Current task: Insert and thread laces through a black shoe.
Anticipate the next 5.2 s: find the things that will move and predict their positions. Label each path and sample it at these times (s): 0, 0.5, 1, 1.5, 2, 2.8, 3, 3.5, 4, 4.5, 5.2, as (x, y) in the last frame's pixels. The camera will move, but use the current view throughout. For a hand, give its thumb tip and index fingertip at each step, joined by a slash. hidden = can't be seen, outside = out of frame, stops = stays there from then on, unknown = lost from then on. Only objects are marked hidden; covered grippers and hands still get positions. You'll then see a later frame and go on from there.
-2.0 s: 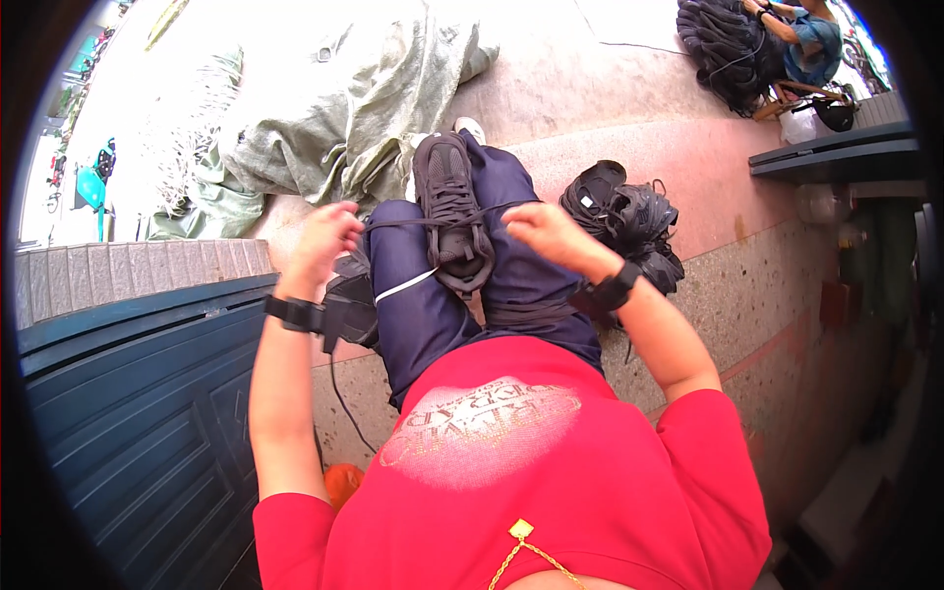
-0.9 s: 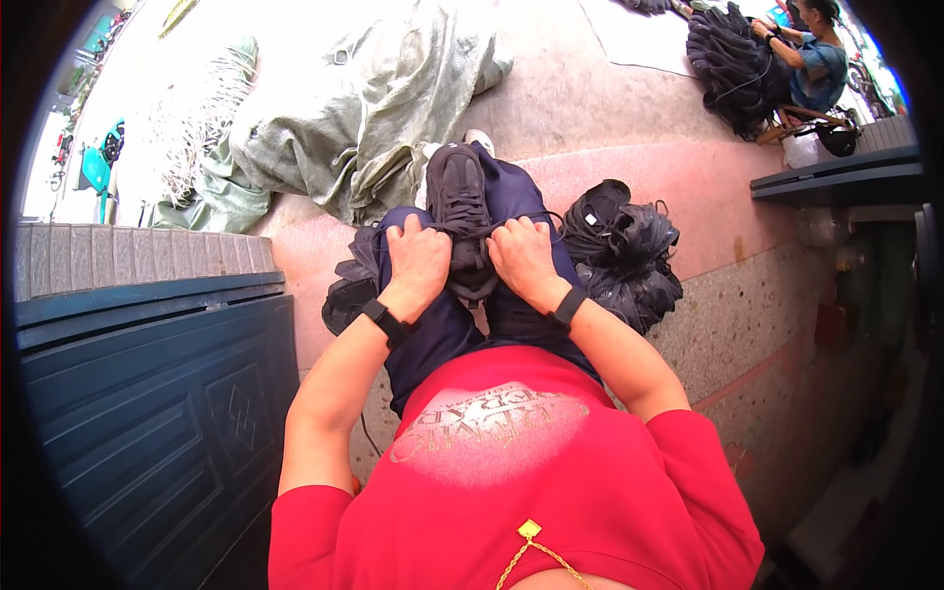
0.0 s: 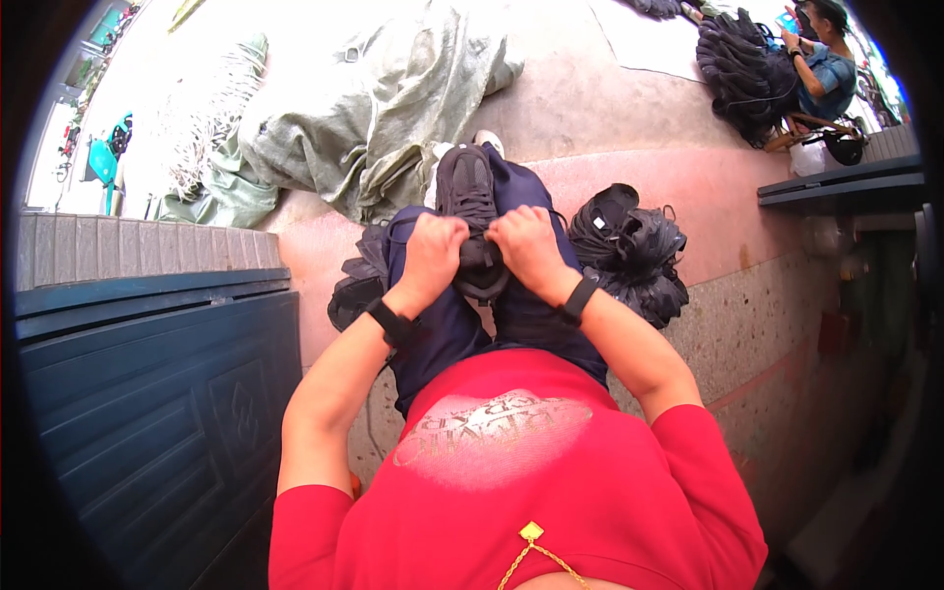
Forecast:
black shoe upper: (470, 214) (471, 242) (453, 223) (453, 223) (453, 223) (453, 223) (453, 223) (453, 223) hidden hidden hidden
black shoe upper: (356, 295) (356, 295) (356, 295) (369, 304) (261, 264) (281, 271) (300, 264) (394, 231) (479, 222) (474, 230) (472, 217)
black shoelace: (475, 224) (484, 199) (470, 221) (470, 221) (470, 221) (470, 221) (470, 221) hidden hidden hidden hidden
left hand: (462, 236)/(461, 232) (486, 185)/(485, 186) (334, 248)/(323, 238) (350, 307)/(343, 314) (278, 217)/(268, 218) (327, 256)/(309, 249) (318, 275)/(330, 278) (325, 266)/(325, 262) (470, 301)/(470, 273) (446, 317)/(449, 291) (456, 296)/(465, 281)
right hand: (493, 234)/(497, 235) (491, 184)/(491, 183) (540, 277)/(542, 272) (521, 324)/(529, 316) (521, 323)/(528, 310) (353, 315)/(377, 300) (358, 285)/(387, 280) (457, 225)/(462, 243) (542, 193)/(537, 204) (502, 262)/(477, 276) (488, 261)/(477, 212)

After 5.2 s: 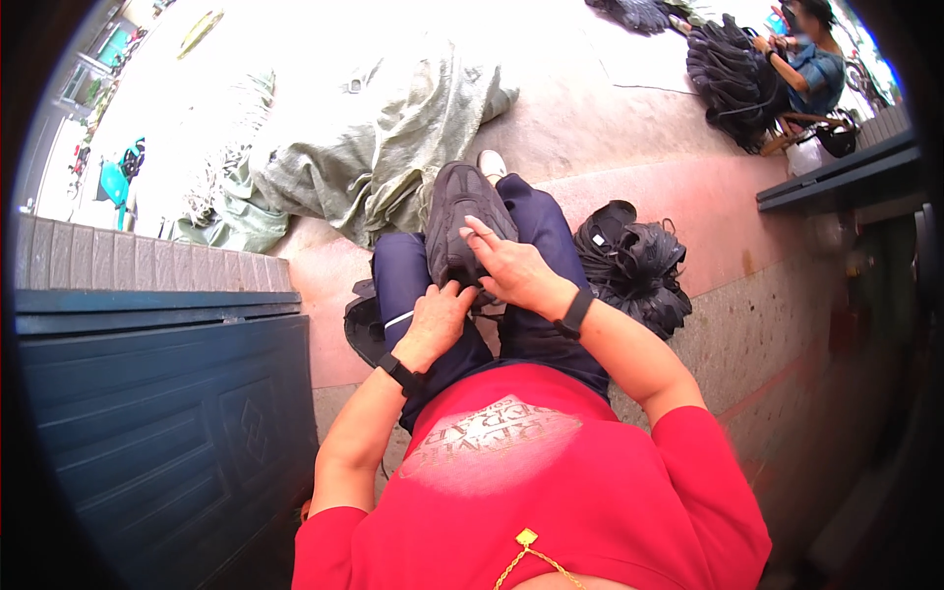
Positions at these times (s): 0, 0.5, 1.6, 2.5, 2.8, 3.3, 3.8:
black shoelace: hidden hidden (556, 291) (593, 173) (504, 226) (473, 220) (469, 225)
left hand: (459, 310)/(468, 296) (439, 264)/(434, 255) (473, 267)/(491, 281) (473, 275)/(473, 272) (460, 288)/(458, 285) (459, 224)/(457, 217) (462, 232)/(460, 220)
right hand: (488, 275)/(475, 228) (486, 278)/(462, 251) (481, 328)/(496, 327) (593, 165)/(581, 166) (498, 214)/(501, 225) (489, 215)/(492, 220) (475, 223)/(475, 230)

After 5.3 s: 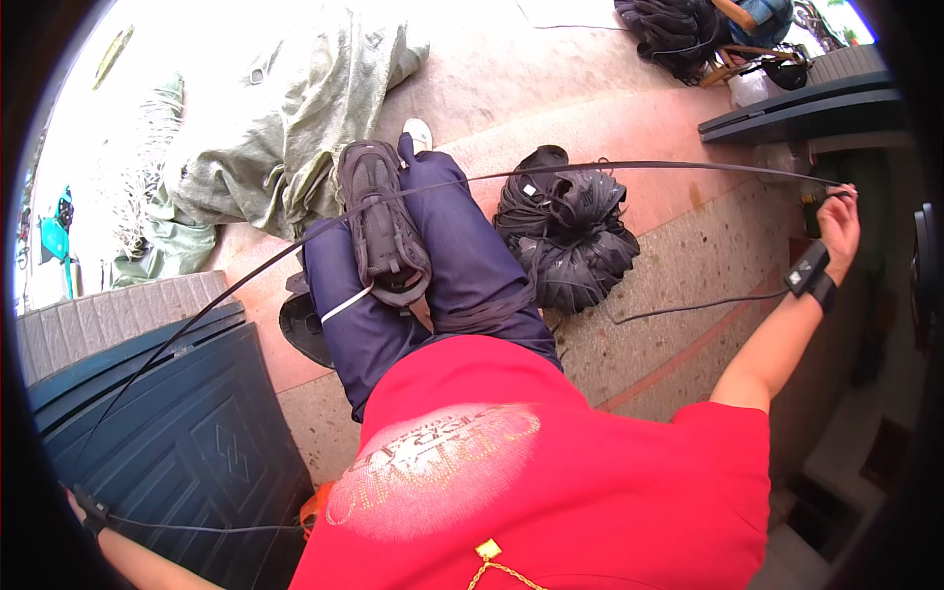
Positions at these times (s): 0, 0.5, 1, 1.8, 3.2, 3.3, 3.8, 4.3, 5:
black shoelace: (381, 198) (378, 199) (393, 193) (385, 198) (366, 200) (367, 193) (378, 195) (362, 206) (409, 212)
right hand: (849, 192)/(850, 189) (588, 116)/(576, 105) (411, 201)/(409, 202) (395, 214)/(410, 201) (378, 194)/(385, 190) (376, 189)/(383, 187) (391, 168)/(399, 189) (373, 217)/(377, 213) (432, 181)/(426, 198)

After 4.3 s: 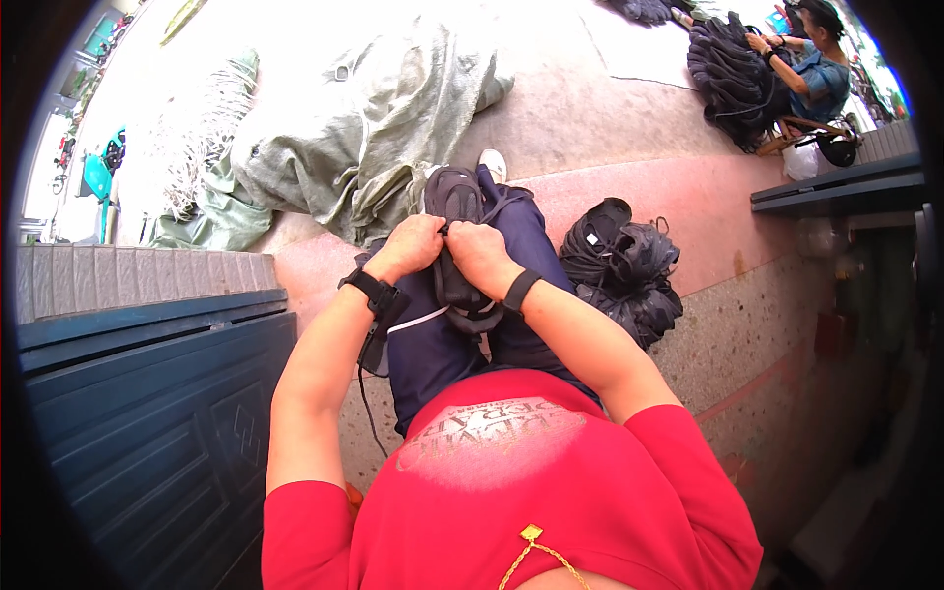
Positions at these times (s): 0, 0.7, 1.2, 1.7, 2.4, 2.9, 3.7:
black shoelace: (445, 230) (500, 249) (481, 231) (477, 234) (494, 233) (556, 237) (561, 241)
left hand: (435, 232)/(438, 228) (545, 302)/(553, 295) (479, 249)/(483, 245) (474, 251)/(475, 246) (458, 228)/(446, 219) (453, 218)/(449, 215) (450, 224)/(453, 218)
right hand: (454, 242)/(459, 239) (522, 222)/(514, 236) (486, 230)/(471, 227) (482, 234)/(469, 234) (512, 222)/(496, 225) (662, 81)/(594, 62) (679, 105)/(617, 89)

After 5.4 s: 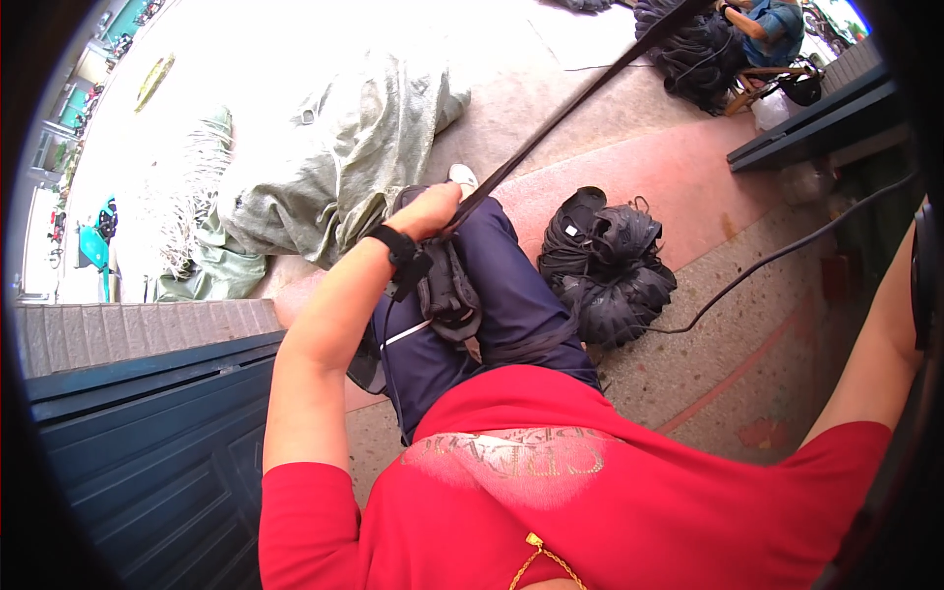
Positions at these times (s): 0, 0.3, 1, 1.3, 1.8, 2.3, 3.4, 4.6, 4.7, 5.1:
black shoe upper: (445, 277) (440, 275) (437, 260) (437, 260) (434, 263) (433, 259) (435, 259) (423, 230) stops
black shoelace: hidden hidden (392, 253) (427, 247) (432, 256) (437, 248) (430, 249) (435, 240) (433, 239) (428, 235)
left hand: (456, 215)/(458, 200) (434, 213)/(439, 193) (84, 289)/(84, 303) (187, 253)/(185, 264) (411, 275)/(410, 267) (429, 262)/(427, 254) (424, 260)/(406, 252) (431, 247)/(426, 245) (428, 246)/(425, 244) (424, 232)/(417, 228)

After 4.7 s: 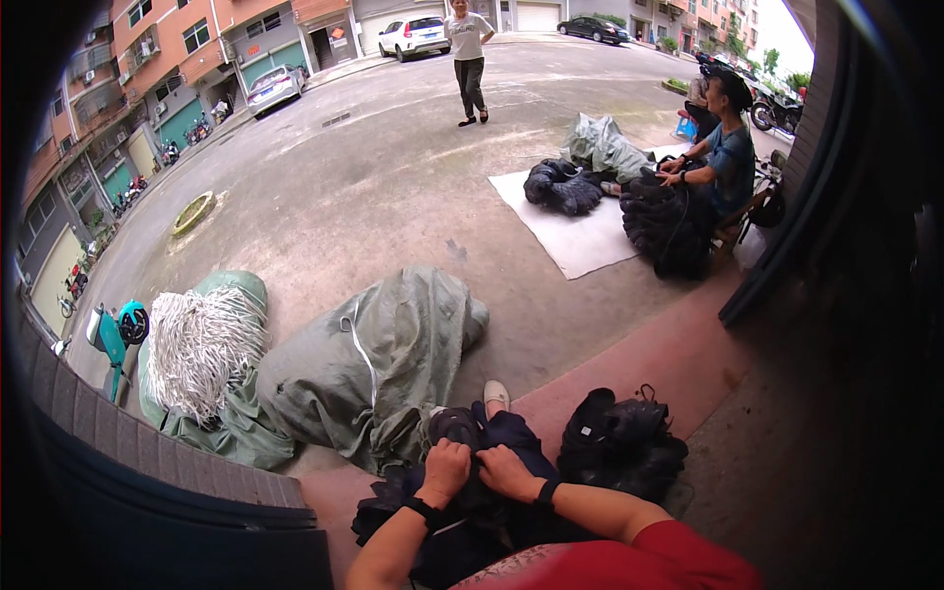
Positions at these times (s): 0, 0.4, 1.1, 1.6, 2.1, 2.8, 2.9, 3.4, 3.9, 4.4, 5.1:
black shoe upper: (460, 442) (460, 446) (475, 467) (471, 473) (469, 470) (466, 462) (472, 461) stops
black shoelace: (472, 451) (467, 448) (477, 454) (483, 458) (467, 460) (453, 463) (465, 463) stops
left hand: (468, 457)/(465, 456) (465, 446)/(458, 443) (486, 439)/(481, 430) (448, 462)/(448, 454) (442, 468)/(441, 466) (440, 471)/(439, 471) (427, 468)/(426, 468) (467, 453)/(464, 445) (234, 424)/(238, 435) (330, 469)/(336, 472) (447, 475)/(445, 475)

